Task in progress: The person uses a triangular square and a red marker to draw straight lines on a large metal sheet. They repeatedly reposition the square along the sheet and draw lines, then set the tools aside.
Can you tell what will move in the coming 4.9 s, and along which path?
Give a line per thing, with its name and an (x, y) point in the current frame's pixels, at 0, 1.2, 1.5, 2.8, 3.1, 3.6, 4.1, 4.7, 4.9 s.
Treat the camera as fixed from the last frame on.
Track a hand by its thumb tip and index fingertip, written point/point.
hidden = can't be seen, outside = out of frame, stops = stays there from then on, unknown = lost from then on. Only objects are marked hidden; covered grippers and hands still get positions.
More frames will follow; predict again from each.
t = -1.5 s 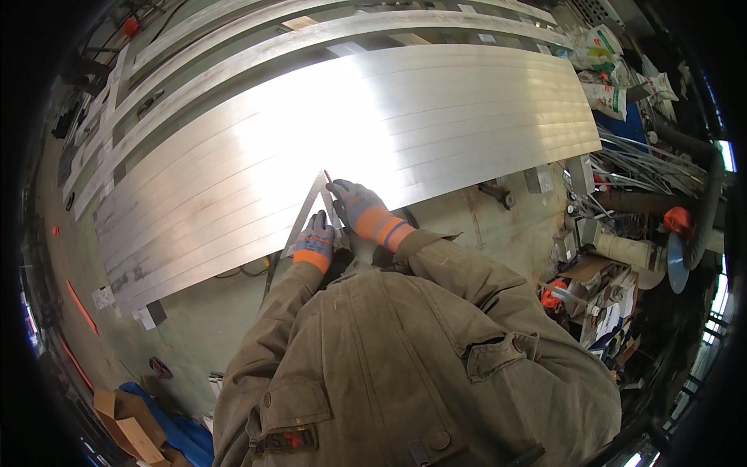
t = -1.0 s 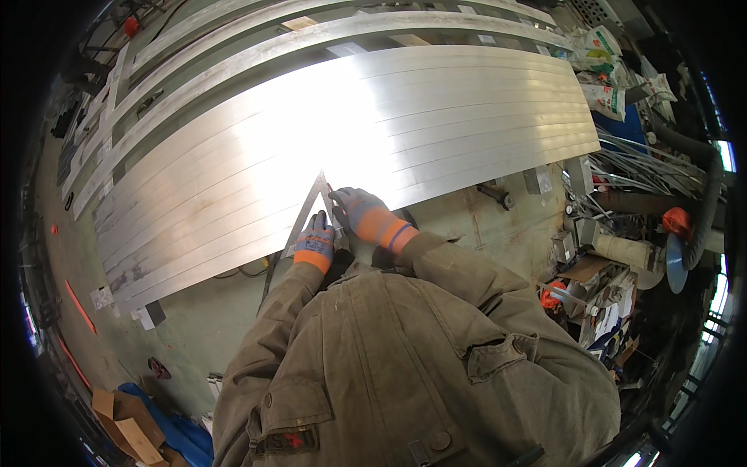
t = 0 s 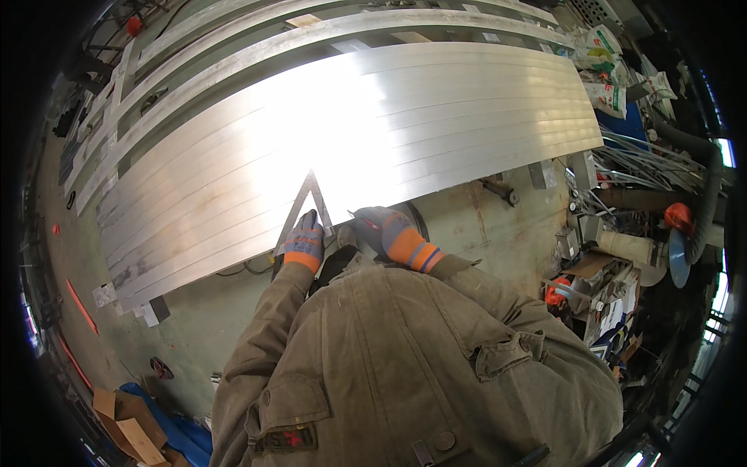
metal triangular square: (319, 200) (319, 200) (319, 201) (314, 203) (294, 208) stops
red marker: (353, 214) (339, 200) (325, 184) hidden hidden hidden (332, 241) (331, 236) (331, 234)
left hand: (318, 235)/(316, 224) (321, 235)/(318, 228) (320, 235)/(318, 228) (314, 237)/(312, 228) (294, 242)/(291, 233) stops
right hand: (359, 225)/(355, 214) (342, 213)/(338, 199) (333, 208)/(328, 191) (354, 243)/(354, 238) (356, 242)/(355, 235) (346, 245)/(344, 240) (336, 250)/(331, 239) (335, 245)/(332, 235) (333, 244)/(332, 234)

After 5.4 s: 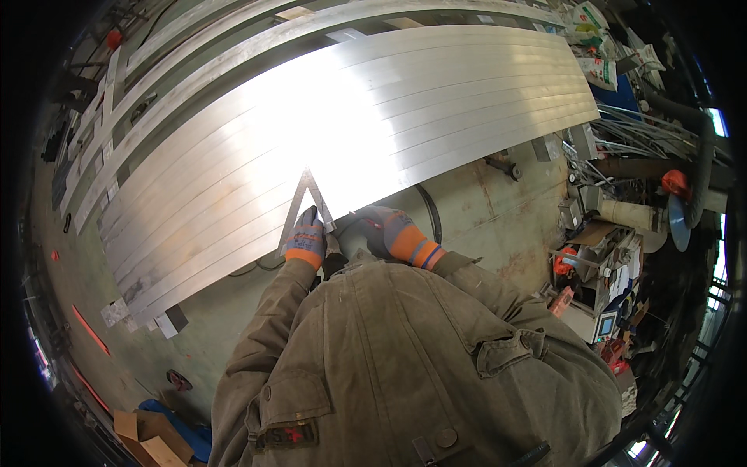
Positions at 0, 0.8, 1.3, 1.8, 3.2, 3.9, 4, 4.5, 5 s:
metal triangular square: (319, 198) (318, 197) (317, 196) (318, 195) (297, 207) stops
red marker: (357, 216) (321, 180) (315, 172) (329, 201) hidden (296, 189) (293, 185) (291, 186) hidden
left hand: (321, 233)/(318, 218) (320, 232)/(318, 219) (321, 233)/(319, 220) (321, 231)/(319, 219) (298, 242)/(297, 227) stops
right hand: (358, 224)/(359, 220) (334, 203)/(324, 187) (327, 196)/(317, 180) (343, 217)/(336, 207) (337, 236)/(335, 229) (308, 213)/(300, 196) (305, 210)/(295, 193) (304, 208)/(295, 193) (329, 253)/(331, 250)

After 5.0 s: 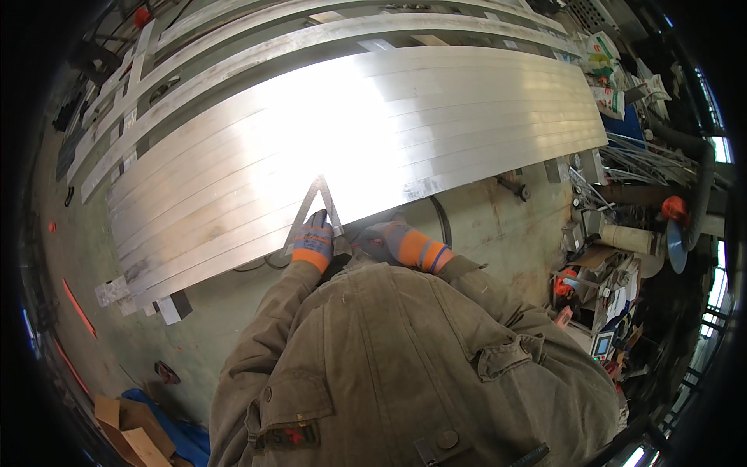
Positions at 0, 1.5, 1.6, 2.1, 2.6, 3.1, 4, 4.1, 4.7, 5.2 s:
metal triangular square: (329, 203) (306, 209) (306, 208) (307, 209) (307, 208) (309, 212) (279, 219) (279, 217) (287, 218) (289, 219)
red marker: hidden (332, 215) (324, 206) (305, 183) (304, 183) hidden hidden hidden (308, 235) (301, 223)
left hand: (328, 236)/(326, 225) (304, 242)/(305, 235) (304, 242)/(305, 236) (305, 243)/(306, 235) (306, 243)/(305, 233) (305, 241)/(305, 236) (278, 248)/(274, 241) (278, 248)/(275, 241) (282, 249)/(284, 241) (283, 249)/(284, 241)
right hand: (366, 245)/(365, 244) (338, 223)/(334, 212) (333, 221)/(327, 206) (317, 206)/(307, 190) (315, 204)/(306, 190) (336, 258)/(335, 252) (353, 250)/(353, 246) (350, 248)/(351, 243) (312, 248)/(312, 232) (303, 234)/(303, 217)

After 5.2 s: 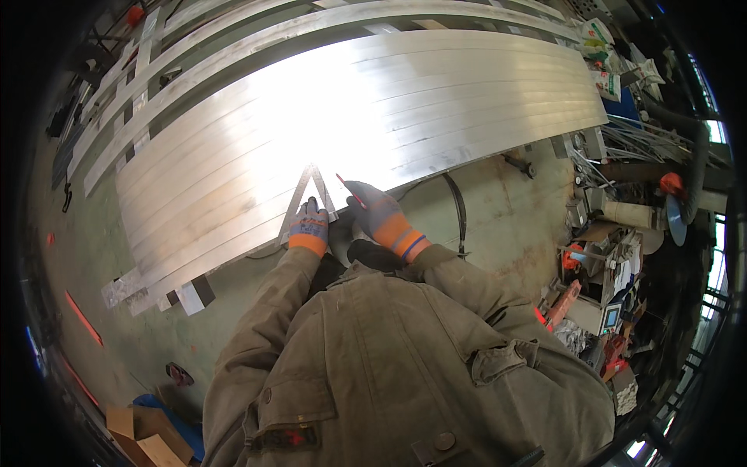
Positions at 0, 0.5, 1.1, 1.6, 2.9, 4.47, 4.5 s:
metal triangular square: (323, 191) (322, 190) (321, 187) (324, 190) (299, 196) stops
red marker: (348, 188) (324, 167) (319, 162) hidden (332, 211) (294, 170) (294, 170)
left hand: (319, 222)/(319, 214) (320, 224)/(318, 218) (323, 225)/(321, 217) (322, 223)/(320, 215) (298, 231)/(297, 220) stops
right hand: (350, 198)/(349, 183) (338, 190)/(329, 172) (331, 185)/(323, 170) (354, 227)/(349, 221) (337, 220)/(333, 212) (310, 193)/(298, 176) (309, 193)/(298, 176)

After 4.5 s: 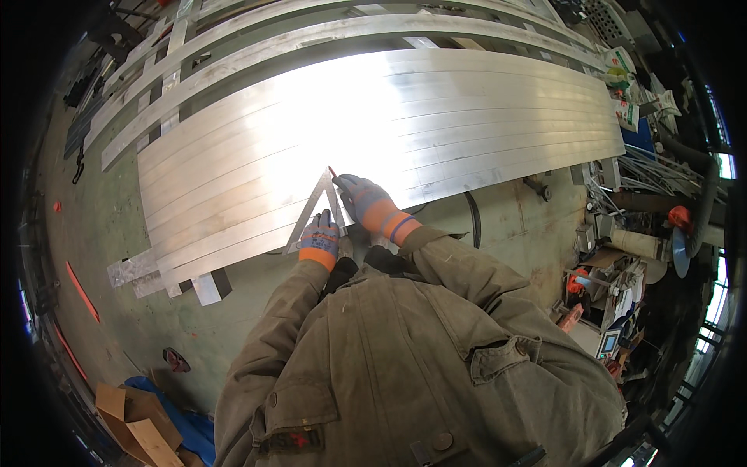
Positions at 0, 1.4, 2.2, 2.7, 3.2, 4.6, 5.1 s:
metal triangular square: (333, 201) (309, 208) (309, 210) (309, 210) (309, 208) (310, 211) (284, 214)
red marker: (333, 173) hidden (346, 228) (340, 220) (312, 189) hidden (366, 233)
left hand: (330, 233)/(329, 225) (305, 239)/(303, 224) (306, 240)/(305, 231) (307, 240)/(306, 230) (307, 241)/(307, 232) (306, 239)/(303, 230) (281, 246)/(279, 232)
right hand: (346, 197)/(336, 179) (356, 238)/(359, 233) (354, 233)/(352, 224) (347, 233)/(344, 218) (317, 208)/(315, 190) (344, 250)/(346, 247) (363, 240)/(361, 236)

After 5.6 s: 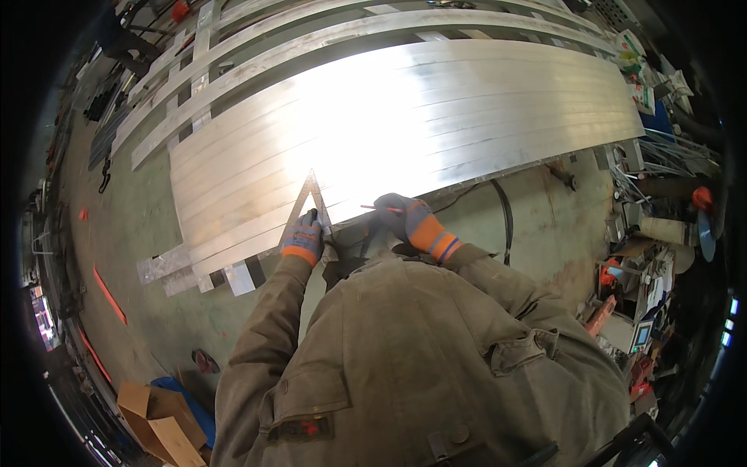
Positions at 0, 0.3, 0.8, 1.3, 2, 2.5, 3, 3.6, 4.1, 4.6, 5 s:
metal triangular square: (320, 202) (325, 204) (325, 204) (324, 203) (324, 204) (325, 203) (325, 202) (325, 203) (301, 210) stops
red marker: (378, 209) (357, 209) (348, 208) (342, 202) (338, 200) (320, 181) (319, 177) (324, 205) (329, 231) (330, 231) (300, 199)
left hand: (318, 235)/(316, 223) (323, 232)/(320, 223) (322, 233)/(322, 221) (324, 237)/(323, 223) (320, 236)/(322, 223) (322, 235)/(322, 222) (323, 234)/(323, 223) (321, 233)/(321, 219) (300, 243)/(298, 230) stops
right hand: (380, 211)/(380, 206) (360, 213)/(360, 206) (350, 211)/(351, 205) (344, 208)/(345, 201) (341, 206)/(340, 199) (327, 201)/(325, 186) (326, 197)/(323, 182) (342, 242)/(348, 241) (328, 234)/(332, 229) (328, 235)/(327, 226) (307, 216)/(302, 201)

